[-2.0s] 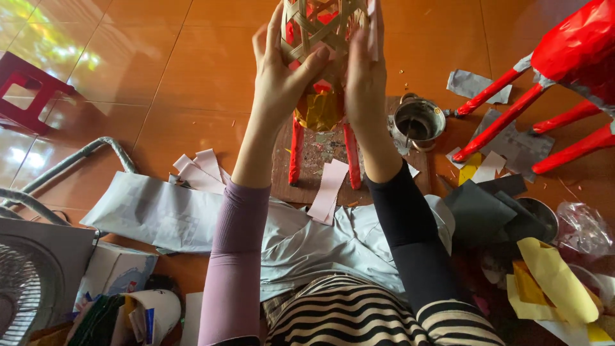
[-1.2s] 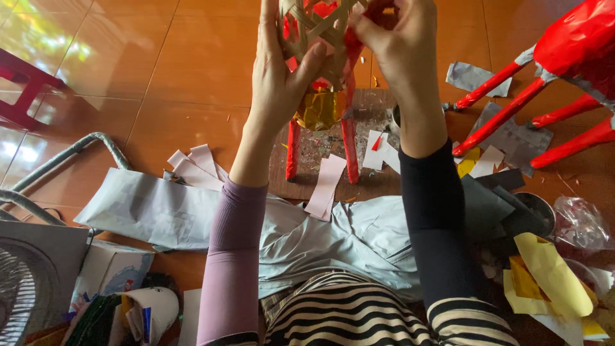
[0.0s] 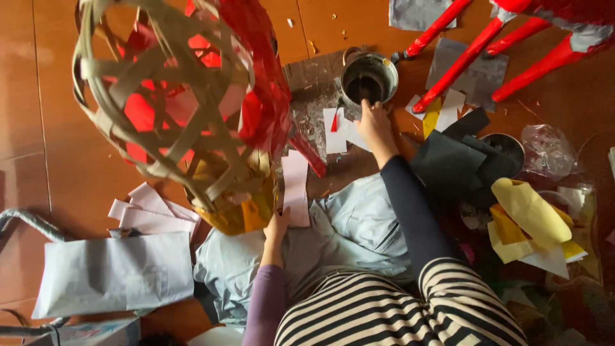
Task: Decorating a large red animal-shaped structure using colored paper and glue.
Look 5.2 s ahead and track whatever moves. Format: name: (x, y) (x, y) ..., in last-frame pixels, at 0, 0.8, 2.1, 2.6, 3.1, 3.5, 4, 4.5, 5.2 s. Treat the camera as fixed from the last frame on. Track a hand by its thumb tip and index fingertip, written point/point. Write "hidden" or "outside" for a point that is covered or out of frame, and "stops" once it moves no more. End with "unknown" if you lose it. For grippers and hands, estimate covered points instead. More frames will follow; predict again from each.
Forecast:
thin glue brush: (365, 96) (358, 123) (290, 205) (311, 226) (279, 164) (287, 159) (290, 160) (371, 102) (368, 141)
pale pink paper strip: (295, 187) (297, 185) (294, 183) (297, 178) (294, 171) (293, 172) (289, 176) (280, 177) (305, 185)
left hand: (290, 207)/(279, 205) (286, 210)/(282, 210) (296, 205)/(301, 204) (297, 196)/(302, 193) (295, 191)/(302, 190) (293, 191)/(298, 192) (292, 194)/(291, 195) (285, 193)/(282, 192) (284, 220)/(286, 201)
right hand: (359, 117)/(363, 106) (374, 148)/(368, 144) (316, 218)/(307, 207) (335, 234)/(334, 228) (292, 177)/(286, 167) (300, 172)/(295, 160) (310, 179)/(306, 168) (383, 118)/(385, 105) (315, 166)/(295, 164)

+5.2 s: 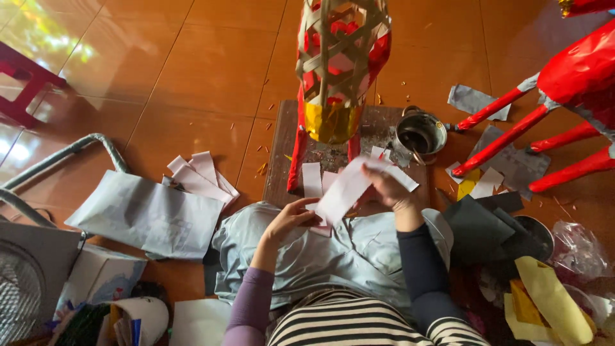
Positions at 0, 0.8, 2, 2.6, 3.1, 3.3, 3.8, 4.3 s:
red paper animal with woven bamboo head: (338, 67) (338, 67) (334, 67) (334, 69) (332, 75) (329, 75) stops
pale pink paper strip: (344, 190) (282, 89) (288, 71) (288, 72) (287, 73) (286, 76) (295, 67) (295, 67)
left hand: (316, 214)/(322, 201) (287, 99)/(308, 92) (333, 89)/(287, 45) (329, 88)/(314, 60) (324, 89)/(318, 68) (321, 87)/(277, 53) (291, 85)/(249, 52) (298, 73)/(302, 48)
right hand: (365, 164)/(345, 165) (359, 91)/(345, 72) (349, 93)/(357, 70) (352, 101)/(380, 64) (335, 81)/(387, 30) (336, 83)/(360, 33) (335, 87)/(353, 39) (327, 94)/(354, 38)

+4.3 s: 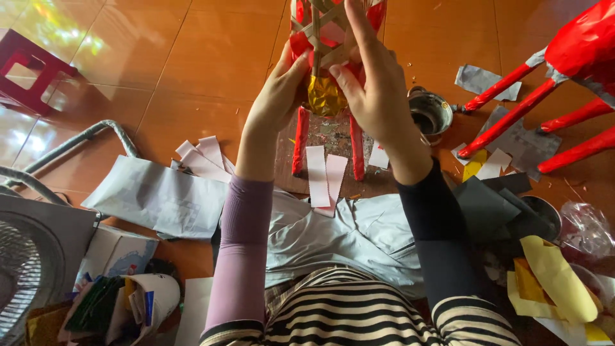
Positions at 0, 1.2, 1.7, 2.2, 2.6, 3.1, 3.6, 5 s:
red paper animal with woven bamboo head: (330, 53) (333, 48) (349, 33) (343, 39) (352, 46) (354, 44) (365, 52) (347, 73)
left hand: (303, 53)/(307, 30) (256, 59)/(262, 33) (325, 58)/(314, 31) (269, 117)/(270, 104) (317, 35)/outside (339, 20)/outside (268, 113)/(264, 101) (314, 186)/(313, 181)
right hand: (330, 69)/(353, 7) (340, 63)/(351, 8) (333, 117)/(341, 64) (392, 117)/(391, 98) (409, 43)/(413, 11) (387, 19)/(396, 18) (433, 18)/(438, 26) (351, 133)/(353, 133)

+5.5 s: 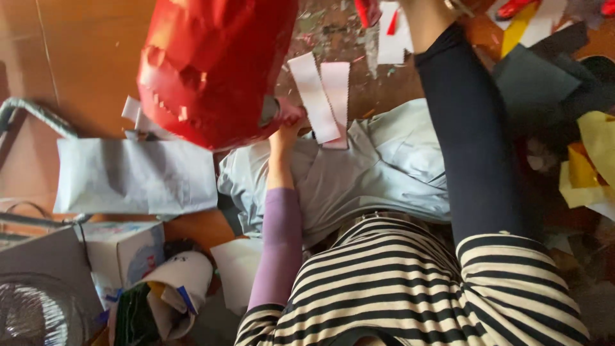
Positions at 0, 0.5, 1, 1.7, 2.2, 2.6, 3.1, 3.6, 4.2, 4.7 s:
red paper animal with woven bamboo head: (219, 58) (245, 76) (240, 34) outside outside outside outside outside outside outside
pale pink paper strip: (313, 97) (313, 97) (311, 97) (341, 66) (334, 64) (363, 45) stops
left hand: (303, 117)/(292, 118) (308, 119)/(308, 123) (297, 115)/(292, 105) (328, 98)/(331, 97) (325, 99)/(321, 92) (311, 39)/(304, 34) outside outside outside outside

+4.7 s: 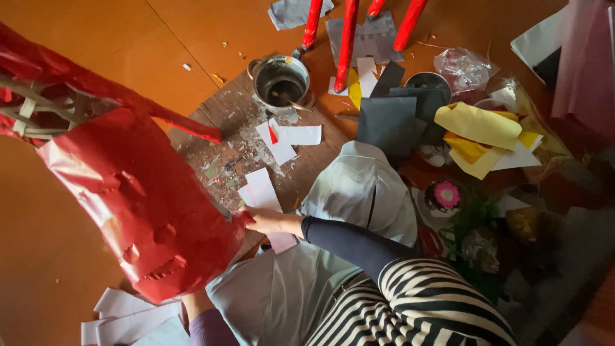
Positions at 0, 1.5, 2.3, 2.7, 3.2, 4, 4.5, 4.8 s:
red paper animal with woven bamboo head: (125, 178) (151, 141) (190, 155) (156, 147) stops
thin glue brush: (291, 103) (291, 103) (291, 103) (291, 103) (291, 103) (303, 70) (309, 95) (309, 95)
pale pink paper strip: (267, 202) (267, 202) (267, 202) (282, 189) (285, 194) (287, 177) (288, 179) (293, 182)
left hand: (256, 105)/(244, 79) (240, 185)/(231, 178) (237, 208)/(219, 203) (288, 204)/(280, 204) (292, 208)/(281, 201) (292, 210)/(284, 206) (287, 210)/(282, 203) (286, 208)/(283, 204)
right hand: (244, 223)/(235, 213) (256, 174)/(251, 163) (308, 194)/(312, 192) (308, 200)/(302, 197) (307, 199)/(306, 197) (309, 79)/(307, 76) (331, 114)/(324, 112) (334, 109)/(326, 111)

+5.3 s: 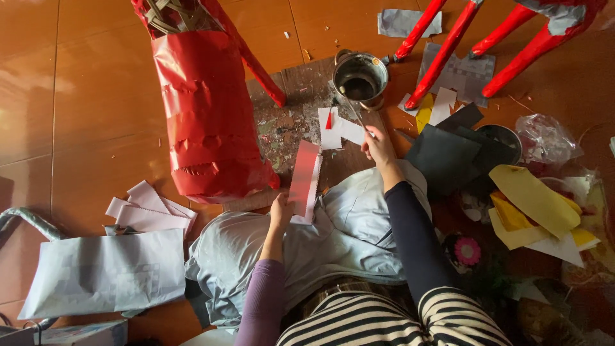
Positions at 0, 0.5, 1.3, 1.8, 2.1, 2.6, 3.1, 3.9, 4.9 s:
thin glue brush: (355, 111) (353, 107) (349, 107) (349, 105) (346, 105) (349, 111) (290, 164) (295, 192) (291, 169)
pale pink paper strip: (304, 179) (298, 179) (297, 178) (298, 177) (302, 173) (301, 170) (295, 178) (288, 174) (293, 177)
right hand: (365, 130)/(362, 127) (364, 130)/(358, 127) (361, 128)/(354, 125) (361, 127)/(355, 124) (359, 126)/(353, 124) (359, 135)/(350, 134) (314, 178)/(307, 170) (320, 209)/(313, 201) (311, 188)/(303, 180)

